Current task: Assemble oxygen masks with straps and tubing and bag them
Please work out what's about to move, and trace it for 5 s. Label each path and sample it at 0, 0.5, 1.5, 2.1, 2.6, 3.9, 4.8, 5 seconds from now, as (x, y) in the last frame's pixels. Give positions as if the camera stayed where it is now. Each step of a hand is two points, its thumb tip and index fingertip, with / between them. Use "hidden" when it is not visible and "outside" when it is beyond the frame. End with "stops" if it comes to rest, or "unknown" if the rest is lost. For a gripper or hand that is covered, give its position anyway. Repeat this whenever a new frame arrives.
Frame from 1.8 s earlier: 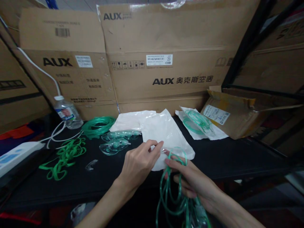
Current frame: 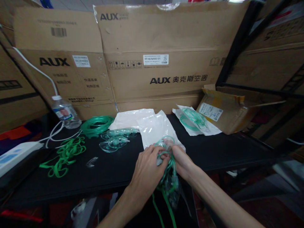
oxygen mask with green strap and coiled tubing: (169, 172) (168, 171) (164, 172) (165, 169) (164, 168) (165, 155) (162, 145) (163, 144)
white and clear packaging bag: (159, 133) (161, 133) (157, 129) (156, 129) (158, 127) (164, 128) (159, 128) (161, 127)
left hand: (165, 158)/(165, 154) (165, 164)/(169, 147) (162, 145)/(163, 134) (153, 135)/(155, 134) (163, 142)/(166, 142) (177, 160)/(171, 146) (170, 157)/(174, 151) (160, 142)/(162, 135)
right hand: (161, 143)/(164, 144) (164, 146)/(166, 143) (164, 143)/(159, 147) (168, 142)/(165, 146) (161, 138)/(160, 140) (164, 141)/(166, 137) (166, 142)/(167, 141) (165, 141)/(164, 138)

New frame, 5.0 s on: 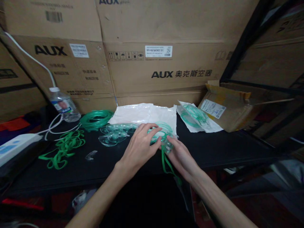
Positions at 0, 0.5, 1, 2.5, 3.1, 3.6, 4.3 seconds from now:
oxygen mask with green strap and coiled tubing: (164, 139) (164, 137) (164, 133) (167, 131) (167, 125) (162, 120) (165, 107)
white and clear packaging bag: (162, 123) (163, 121) (160, 116) (161, 113) (161, 108) (155, 108) (163, 100)
left hand: (161, 137)/(163, 130) (157, 133)/(161, 129) (153, 127)/(158, 123) (158, 127)/(158, 128) (170, 126)/(170, 125) (168, 119)/(169, 118) (174, 123)/(174, 121)
right hand: (166, 136)/(165, 134) (164, 136)/(166, 133) (163, 133)/(165, 131) (169, 132)/(169, 127) (171, 128)/(175, 121) (170, 125)/(167, 124) (170, 106)/(165, 106)

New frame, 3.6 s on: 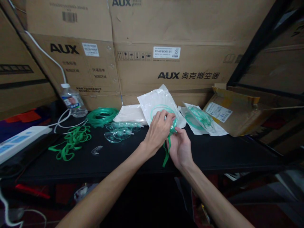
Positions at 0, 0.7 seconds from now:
oxygen mask with green strap and coiled tubing: (167, 120) (170, 107)
white and clear packaging bag: (160, 108) (168, 101)
left hand: (173, 120)/(173, 118) (178, 124)/(179, 122)
right hand: (175, 125)/(171, 124) (176, 107)/(170, 106)

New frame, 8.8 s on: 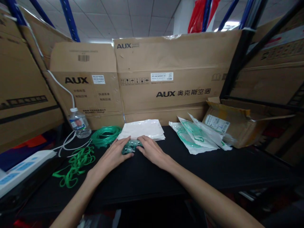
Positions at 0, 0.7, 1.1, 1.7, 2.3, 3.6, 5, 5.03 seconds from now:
clear green oxygen mask: (133, 146) (143, 144) (154, 154) (159, 163) (158, 165) (158, 166) (155, 170) (155, 170)
small metal nose clip: hidden hidden hidden hidden (113, 172) (124, 177) (132, 173) (133, 172)
left hand: (131, 153)/(131, 137) (132, 153)/(134, 139) (139, 156)/(138, 137) (100, 182)/(97, 165) (111, 178)/(112, 171) (117, 179)/(122, 165) (129, 173)/(131, 174) (129, 173)/(132, 173)
right hand: (136, 147)/(135, 142) (140, 145)/(141, 141) (153, 158)/(152, 151) (158, 162)/(155, 159) (157, 165)/(154, 162) (157, 166)/(154, 162) (153, 172)/(151, 166) (153, 171)/(151, 166)

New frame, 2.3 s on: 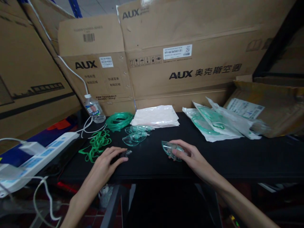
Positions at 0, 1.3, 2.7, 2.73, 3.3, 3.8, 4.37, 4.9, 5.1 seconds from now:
clear green oxygen mask: (172, 150) (172, 150) (168, 154) (169, 154) (169, 154) (169, 154) (170, 154) (170, 157) (170, 158)
small metal nose clip: (127, 153) (139, 158) (146, 155) (146, 155) (147, 153) (145, 154) (158, 152) (160, 155) (159, 155)
left hand: (126, 158)/(127, 152) (132, 160)/(135, 147) (143, 155)/(145, 156) (143, 155)/(145, 155) (149, 152)/(150, 154) (141, 155)/(145, 154) (157, 154)/(159, 152) (159, 158)/(161, 153) (159, 160)/(161, 154)
right hand: (172, 150)/(168, 146) (171, 151)/(167, 147) (167, 155)/(164, 150) (168, 155)/(164, 150) (168, 156)/(164, 151) (168, 156)/(165, 150) (168, 155)/(165, 153) (168, 162)/(164, 155) (169, 161)/(164, 154)

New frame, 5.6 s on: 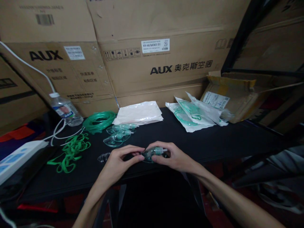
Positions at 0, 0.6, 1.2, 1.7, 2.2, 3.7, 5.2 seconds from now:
clear green oxygen mask: (153, 154) (154, 153) (143, 142) (142, 146) (141, 148) (141, 149) (140, 147)
small metal nose clip: (143, 153) (142, 149) (136, 137) (137, 140) (138, 141) (139, 149) (138, 146)
left hand: (143, 157)/(145, 151) (141, 151)/(141, 147) (135, 141)/(135, 136) (136, 143)/(135, 136) (136, 144)/(136, 137) (136, 150)/(135, 143) (135, 149)/(137, 143)
right hand: (151, 159)/(146, 153) (151, 162)/(145, 150) (143, 152)/(136, 142) (136, 155)/(137, 146) (141, 145)/(137, 147) (142, 150)/(136, 150) (141, 150)/(139, 147)

